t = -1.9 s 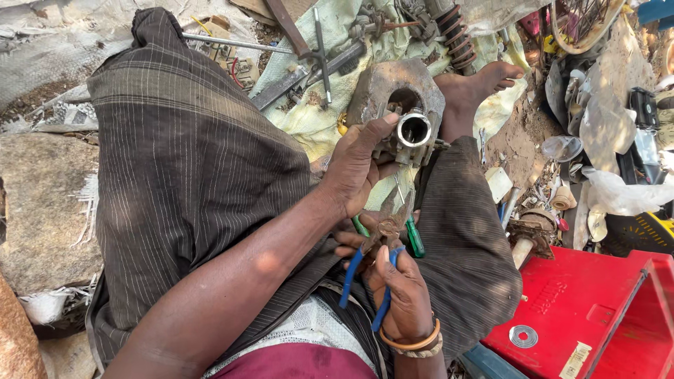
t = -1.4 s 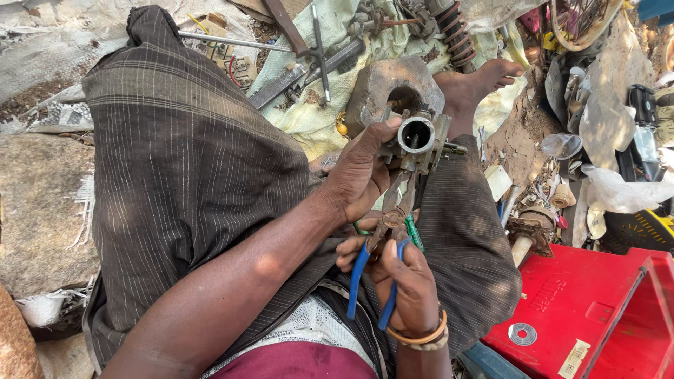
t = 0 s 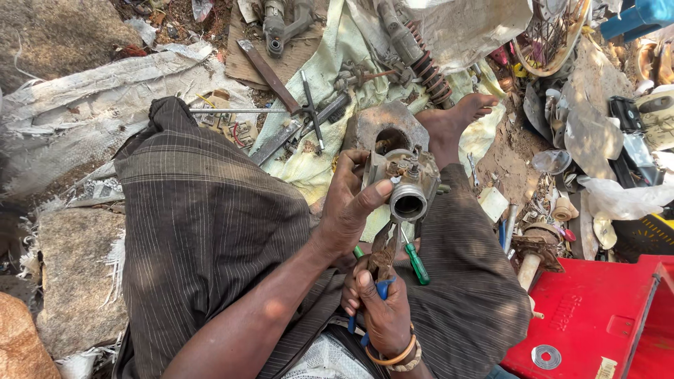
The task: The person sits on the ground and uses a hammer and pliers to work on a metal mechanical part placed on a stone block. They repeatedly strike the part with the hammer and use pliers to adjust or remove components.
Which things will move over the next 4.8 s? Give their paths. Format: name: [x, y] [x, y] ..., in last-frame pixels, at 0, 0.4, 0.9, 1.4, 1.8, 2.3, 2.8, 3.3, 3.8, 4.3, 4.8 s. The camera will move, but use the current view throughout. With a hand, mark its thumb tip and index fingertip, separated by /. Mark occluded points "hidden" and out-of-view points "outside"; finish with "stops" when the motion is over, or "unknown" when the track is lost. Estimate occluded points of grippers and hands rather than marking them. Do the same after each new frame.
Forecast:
grey metal carburetor body: [404, 183] [406, 184] [408, 192] [389, 182] [394, 192] [391, 192] [322, 133] [389, 187] [390, 192] [389, 163] [375, 160]
blue-handled pliers: [379, 268] [378, 277] [375, 287] [375, 266] [363, 294] [360, 298] [362, 277] [379, 253] [389, 234] [370, 184] [356, 172]
green-handled hammer: [358, 253] [358, 253] [358, 253] [358, 253] [358, 253] [358, 253] [358, 253] [358, 253] [358, 253] [349, 245] [344, 240]
left hand: [385, 186]/[376, 157] [383, 187]/[377, 154] [388, 199]/[381, 157] [386, 191]/[355, 158] [370, 198]/[356, 159] [372, 201]/[356, 160] [295, 115]/[290, 100] [371, 161]/[381, 175] [375, 181]/[342, 175] [351, 224]/[341, 171] [335, 180]/[327, 164]
right hand: [365, 270]/[356, 272] [365, 285]/[353, 287] [376, 302]/[358, 307] [343, 265]/[359, 264] [356, 317]/[347, 311] [333, 308]/[343, 309] [351, 281]/[339, 263] [374, 269]/[363, 245] [410, 223]/[373, 231] [375, 186]/[348, 184] [334, 255]/[348, 247]

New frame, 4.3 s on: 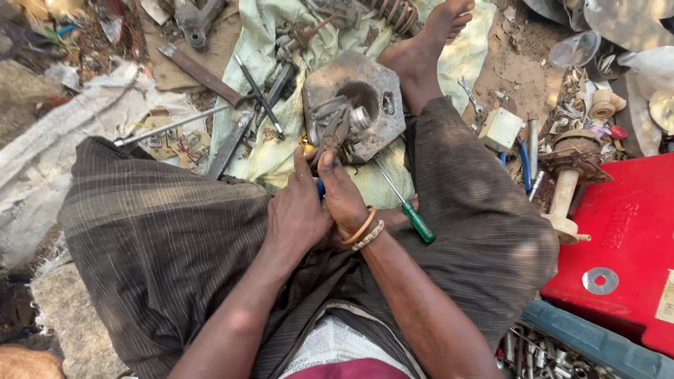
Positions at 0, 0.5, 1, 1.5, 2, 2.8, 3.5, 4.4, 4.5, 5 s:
grey metal carburetor body: [339, 121] [328, 122] [333, 119] [332, 134] [342, 119] [336, 119] outside outside outside outside
blue-handled pliers: [327, 151] [314, 141] [313, 138] [298, 152] [312, 138] [305, 125] [262, 89] [271, 120] [275, 132] [289, 133]
green-handled hammer: [325, 221] [327, 214] [462, 165] [373, 154] [625, 172] [376, 171] [441, 151] [329, 244] stops
left hand: [322, 198]/[294, 146] [295, 157]/[280, 144] [290, 147]/[281, 140] [287, 146]/[283, 139] [287, 136]/[279, 135] [294, 147]/[281, 142] [274, 124]/[263, 121] [292, 136]/[284, 153] [293, 140]/[279, 160] [308, 138]/[293, 152]
right hand: [329, 152]/[307, 157] [325, 231]/[340, 218] [429, 205]/[457, 171] [384, 180]/[394, 187] [402, 127]/[414, 141] [376, 209]/[372, 226] [418, 201]/[409, 224] [450, 80]/[471, 62] [463, 38]/outside [467, 21]/outside

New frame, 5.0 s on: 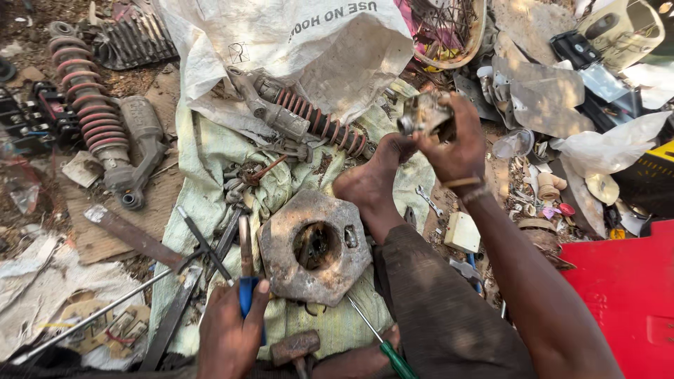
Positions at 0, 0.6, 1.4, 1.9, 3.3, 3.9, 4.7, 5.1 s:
grey metal carburetor body: [428, 116] outside outside outside outside outside outside outside
blue-handled pliers: [246, 272] [240, 299] [228, 351] stops
left hand: [267, 282]/[253, 292] [279, 356]/[277, 321] outside outside outside outside outside outside
right hand: [418, 138]/[451, 99] outside outside outside outside outside outside outside

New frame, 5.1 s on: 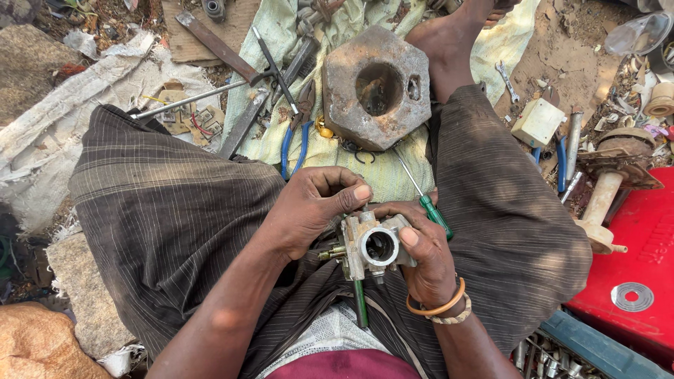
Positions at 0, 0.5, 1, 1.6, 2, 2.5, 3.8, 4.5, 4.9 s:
grey metal carburetor body: [373, 245] [364, 201] [260, 147] [276, 147] [289, 189] [294, 215] [355, 138] [364, 86] [367, 93]
blue-handled pliers: [298, 128] [298, 128] [323, 155] [369, 205] [297, 308] [262, 304] [335, 197] [352, 109] [346, 114]
green-handled hammer: [359, 295] [359, 295] [359, 295] [359, 295] [359, 295] [359, 295] [359, 295] [359, 295] [349, 225]
left hand: [367, 192]/[368, 195] [384, 215]/[355, 165] [219, 124]/[244, 100] [221, 112]/[273, 102] [261, 137]/[314, 144] [288, 161]/[330, 183] [336, 243]/[302, 163] [327, 132]/[314, 113] [317, 114]/[307, 114]
right hand: [410, 234]/[379, 215] [384, 218]/[384, 194] [302, 156]/[305, 145] [392, 219]/[401, 161] [348, 288]/[314, 267] [319, 287]/[291, 268] [358, 165]/[325, 186] [329, 128]/[311, 126] [337, 239]/[353, 216]

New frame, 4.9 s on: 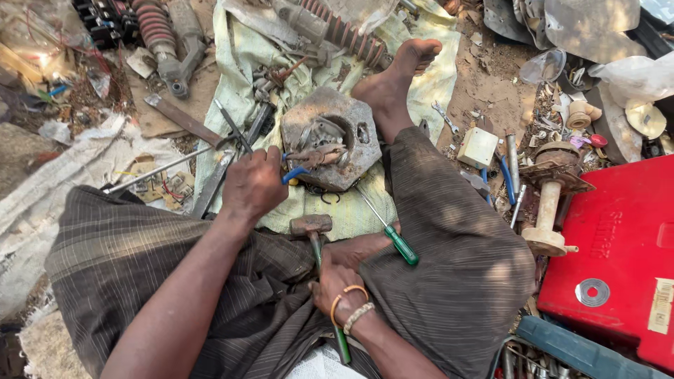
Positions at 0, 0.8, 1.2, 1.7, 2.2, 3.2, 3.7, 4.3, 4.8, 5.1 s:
grey metal carburetor body: [322, 142] [328, 148] [325, 132] [331, 138] [331, 138] [329, 125] [342, 162] [367, 195] [326, 163] [347, 162]
blue-handled pliers: [305, 162] [304, 172] [295, 158] [303, 176] [274, 155] [281, 145] [263, 160] [267, 166] [234, 138] [245, 151]
green-handled hammer: [320, 263] [564, 236] [394, 144] [381, 225] [372, 240] [306, 266] stops
left hand: [280, 165]/[271, 166] [278, 171]/[277, 168] [281, 172]/[270, 170] [300, 209]/[282, 196] [295, 177]/[286, 167] [319, 147]/[308, 138] [322, 163]/[323, 155] [324, 208]/[328, 190] [280, 132]/[278, 133] [252, 161]/[246, 158]
right hand: [315, 279]/[328, 254] [470, 175]/[489, 166] [400, 184]/[404, 202] [379, 234]/[382, 246] [361, 253]/[365, 263] [336, 130]/[345, 129] [353, 175]/[379, 126] [394, 194]/[382, 141] [308, 179]/[354, 123] [324, 185]/[370, 126]

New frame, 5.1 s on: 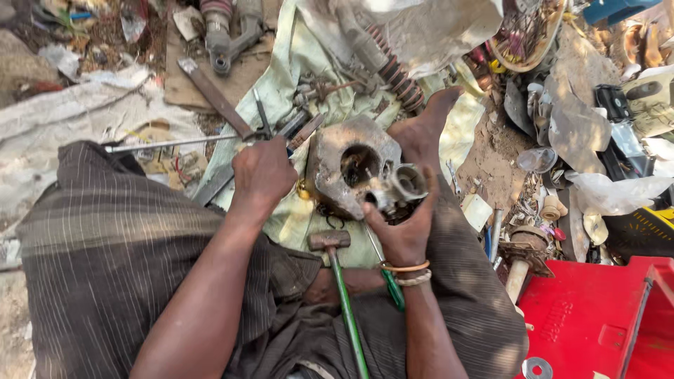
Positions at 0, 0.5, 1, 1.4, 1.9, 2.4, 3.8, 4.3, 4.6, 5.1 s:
grey metal carburetor body: [396, 189] [412, 203] [435, 219] [431, 217] [432, 221] [435, 223] [447, 200] [437, 223] stops
blue-handled pliers: [292, 144] [280, 187] stops
left hand: [290, 155]/[283, 149] [384, 204]/[390, 188] [391, 211]/[387, 207] [386, 204]/[387, 200] [394, 216]/[396, 206] [394, 217]/[396, 208] [423, 193]/[410, 191] [398, 213]/[395, 207] [414, 219]/[408, 210] [425, 218]/[420, 204]
right hand: [365, 204]/[425, 162] [417, 228]/[432, 173] [441, 259]/[456, 186] [435, 255]/[458, 188] [445, 260]/[451, 190] [455, 263]/[449, 193] [444, 211]/[457, 178] [455, 261]/[459, 189] [463, 270]/[456, 189] [474, 268]/[444, 189]

